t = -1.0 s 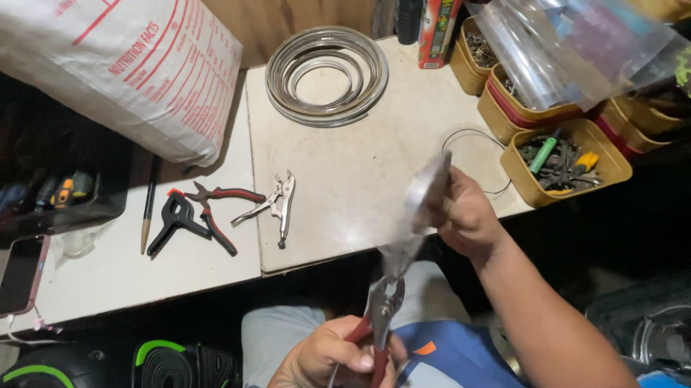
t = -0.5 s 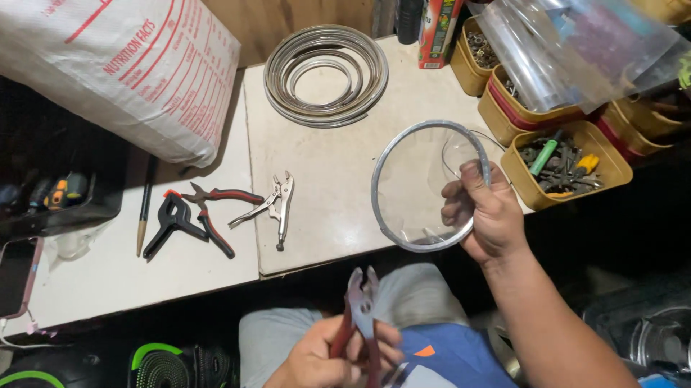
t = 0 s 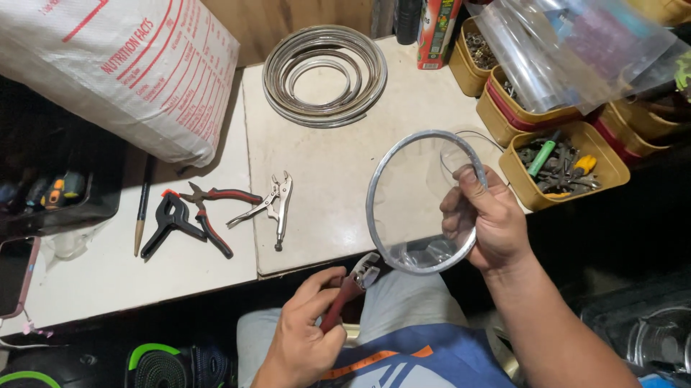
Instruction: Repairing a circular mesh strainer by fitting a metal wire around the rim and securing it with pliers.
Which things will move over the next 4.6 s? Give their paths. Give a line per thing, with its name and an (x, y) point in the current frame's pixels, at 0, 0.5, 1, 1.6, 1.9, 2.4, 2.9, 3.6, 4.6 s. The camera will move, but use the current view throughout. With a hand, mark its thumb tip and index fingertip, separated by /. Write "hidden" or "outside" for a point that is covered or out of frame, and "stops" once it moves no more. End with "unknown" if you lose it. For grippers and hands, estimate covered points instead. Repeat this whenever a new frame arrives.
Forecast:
metal ring with clear film: (426, 203) (429, 214) (423, 213) (437, 208) (436, 215) (422, 221) (400, 226) (425, 210) (418, 221)
red-handled slip-joint pliers: (349, 289) (367, 297) (366, 298) (352, 283) (351, 281) (349, 277) (349, 262) (347, 285) (354, 296)
left hand: (328, 327)/(355, 290) (341, 335)/(359, 301) (344, 329)/(359, 298) (333, 318)/(347, 301) (331, 316)/(345, 299) (330, 312)/(327, 304) (333, 296)/(335, 288) (330, 319)/(352, 300) (329, 329)/(364, 301)
right hand: (464, 171)/(461, 178) (459, 177)/(446, 186) (462, 177)/(451, 186) (489, 195)/(486, 191) (485, 211)/(489, 202) (466, 220)/(468, 209) (414, 242)/(422, 230) (453, 197)/(451, 197) (440, 200)/(436, 204)

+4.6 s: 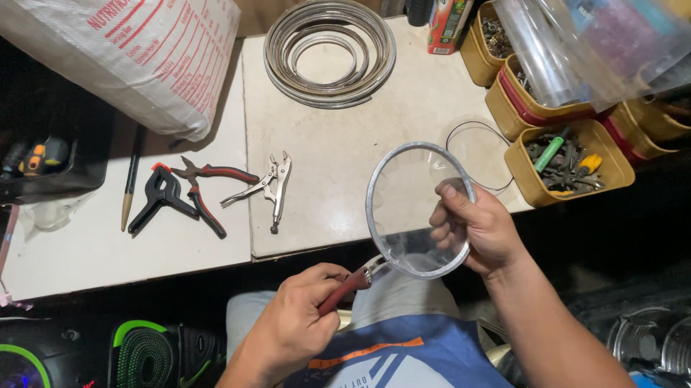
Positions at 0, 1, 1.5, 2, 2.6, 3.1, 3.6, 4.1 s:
metal ring with clear film: (421, 210) (408, 215) (410, 212) (408, 215) (410, 213) (406, 217) stops
left hand: (326, 315)/(364, 289) (339, 312)/(365, 281) (335, 311)/(344, 308) (336, 309)/(356, 287) (330, 310)/(359, 284) (328, 304)/(325, 305) stops
right hand: (446, 189)/(441, 193) (429, 193)/(427, 199) (430, 191)/(431, 198) (431, 194)/(430, 201) (432, 194)/(434, 200) (428, 200)/(433, 204) stops

